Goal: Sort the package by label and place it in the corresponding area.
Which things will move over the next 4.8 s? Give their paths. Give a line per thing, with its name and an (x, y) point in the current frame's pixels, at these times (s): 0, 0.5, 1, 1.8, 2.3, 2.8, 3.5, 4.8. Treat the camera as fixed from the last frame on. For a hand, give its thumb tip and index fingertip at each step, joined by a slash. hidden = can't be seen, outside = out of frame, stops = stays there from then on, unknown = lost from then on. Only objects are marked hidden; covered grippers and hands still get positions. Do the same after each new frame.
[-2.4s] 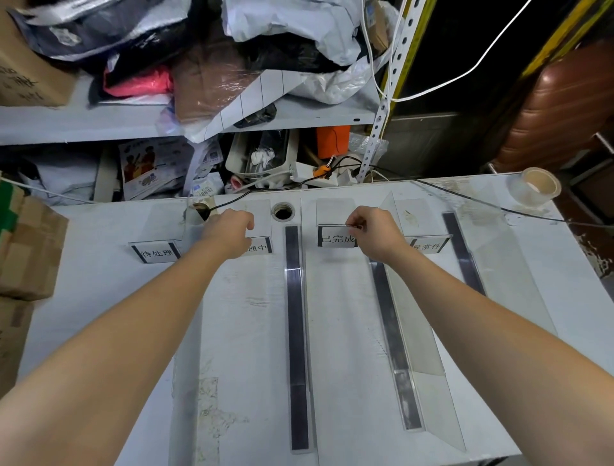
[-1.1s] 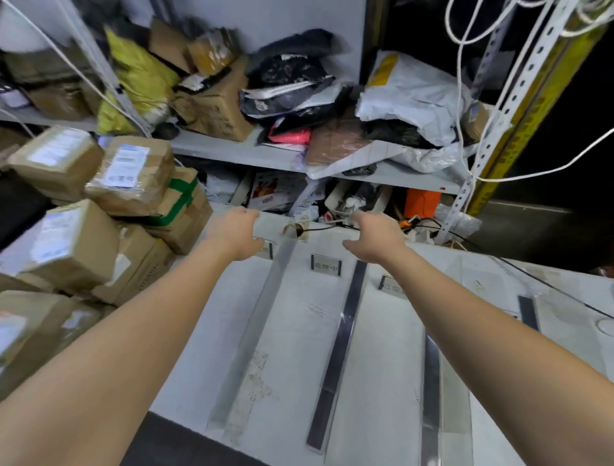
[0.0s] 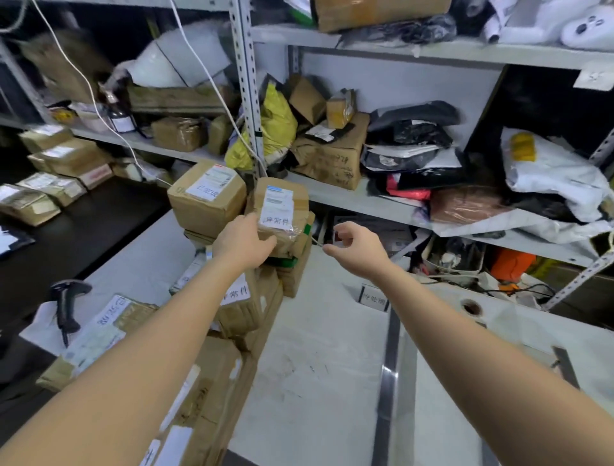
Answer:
wide taped cardboard box with blue-topped 异常件 label: (281, 213) (280, 211) (284, 211) (374, 217) (539, 275) outside outside outside
left hand: (274, 234)/(258, 220) (271, 226)/(255, 218) (275, 217)/(261, 213) (366, 222)/(350, 213) (559, 288)/(525, 261) outside outside outside
right hand: (324, 244)/(335, 228) (292, 225)/(300, 216) (289, 224)/(296, 217) (380, 236)/(391, 227) (579, 311)/(586, 300) outside outside outside

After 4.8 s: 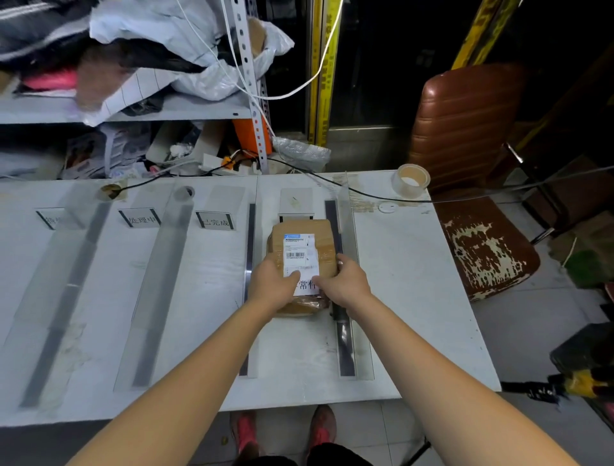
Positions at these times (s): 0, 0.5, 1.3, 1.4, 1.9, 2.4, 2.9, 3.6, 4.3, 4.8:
narrow cardboard box with blue-topped 异常件 label: outside outside outside outside outside outside outside (67, 245) (308, 310) (342, 311)
left hand: (295, 274)/(289, 259) (192, 212)/(158, 188) outside outside outside outside outside outside (271, 342)/(292, 304) (321, 335)/(331, 296)
right hand: (316, 281)/(325, 263) (248, 211)/(259, 171) outside outside outside outside outside (25, 265)/(52, 244) (308, 337)/(321, 314) (351, 328)/(357, 306)

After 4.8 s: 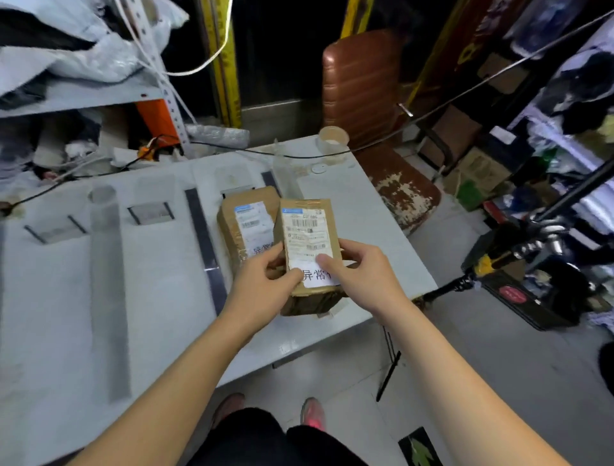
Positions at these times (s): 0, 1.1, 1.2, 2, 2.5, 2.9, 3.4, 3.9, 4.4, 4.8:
narrow cardboard box with blue-topped 异常件 label: (309, 253) (283, 308) (282, 309) (271, 316) stops
left hand: (300, 269)/(300, 233) (284, 339)/(269, 299) (283, 339)/(267, 301) (128, 323)/(78, 292) outside outside outside unknown
right hand: (323, 256)/(322, 240) (291, 326)/(293, 292) (290, 327)/(293, 292) (195, 269)/(192, 224) outside outside outside outside outside outside

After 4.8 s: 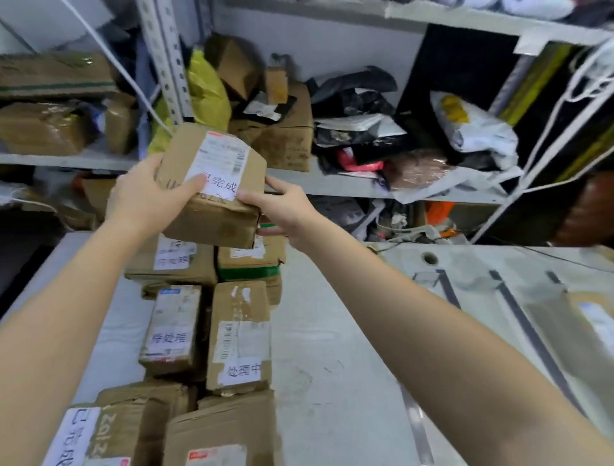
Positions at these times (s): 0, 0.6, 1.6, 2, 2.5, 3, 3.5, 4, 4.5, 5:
squarish cardboard box with 已完成 label: (213, 183) (504, 234) (586, 311) (556, 318) (531, 319) (536, 325) stops
long taped cardboard box with 已完成 label: (101, 437) (101, 437) (101, 437) (101, 437) (101, 437) (101, 437) (101, 437) (101, 437) (101, 437) outside
left hand: (208, 174)/(182, 160) (499, 222)/(464, 199) (594, 318)/(556, 290) (566, 330)/(531, 307) (534, 339)/(506, 315) (559, 295)/(534, 258) (488, 305)/(450, 282) (348, 364)/(307, 334) (191, 422)/(134, 395) outside
right hand: (238, 194)/(263, 178) (545, 255)/(531, 224) outside/(603, 303) (577, 328)/(563, 314) (556, 340)/(548, 319) (566, 303)/(560, 267) (535, 297)/(520, 251) (426, 334)/(413, 281) (285, 368)/(271, 310) (130, 461)/(137, 424)

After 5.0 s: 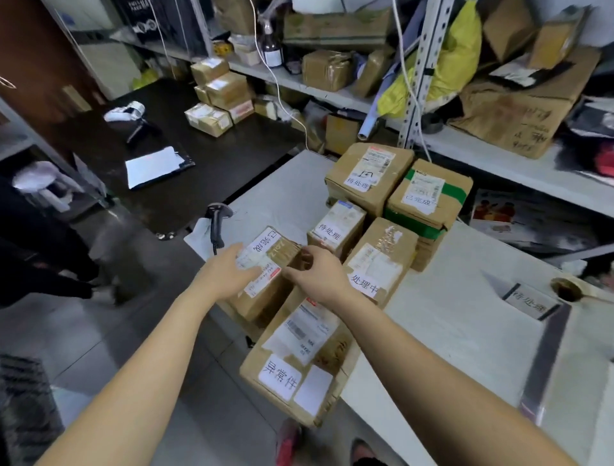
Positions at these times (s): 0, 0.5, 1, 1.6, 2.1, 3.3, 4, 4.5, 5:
long taped cardboard box with 已完成 label: (259, 272) (261, 255) (293, 223) (613, 386) outside outside outside stops
left hand: (262, 267)/(247, 246) (259, 247)/(257, 223) (296, 207)/(294, 175) outside outside outside outside (533, 390)/(513, 317) (344, 298)/(335, 257)
right hand: (283, 267)/(293, 257) (261, 259)/(277, 227) (294, 230)/(324, 197) outside outside outside outside outside (415, 326)/(427, 276)

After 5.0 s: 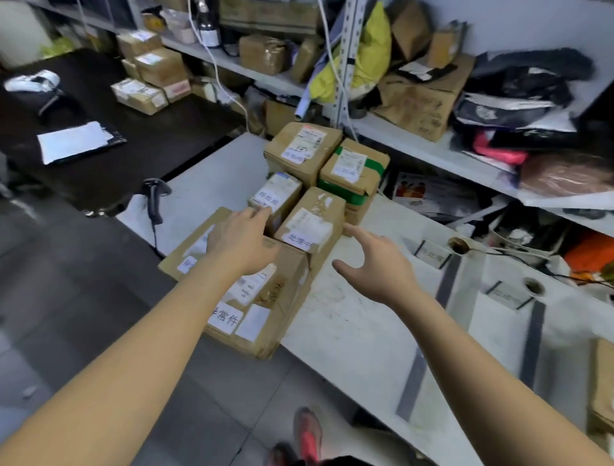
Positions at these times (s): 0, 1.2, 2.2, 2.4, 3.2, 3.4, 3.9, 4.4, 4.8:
large flat cardboard box with red-topped 异常件 label: (254, 298) (258, 283) outside outside outside outside outside outside outside
left hand: (278, 241)/(269, 209) (253, 269)/(254, 245) outside outside outside outside outside outside (549, 310)/(526, 260)
right hand: (335, 257)/(345, 219) (274, 287)/(284, 257) outside outside outside outside outside outside outside

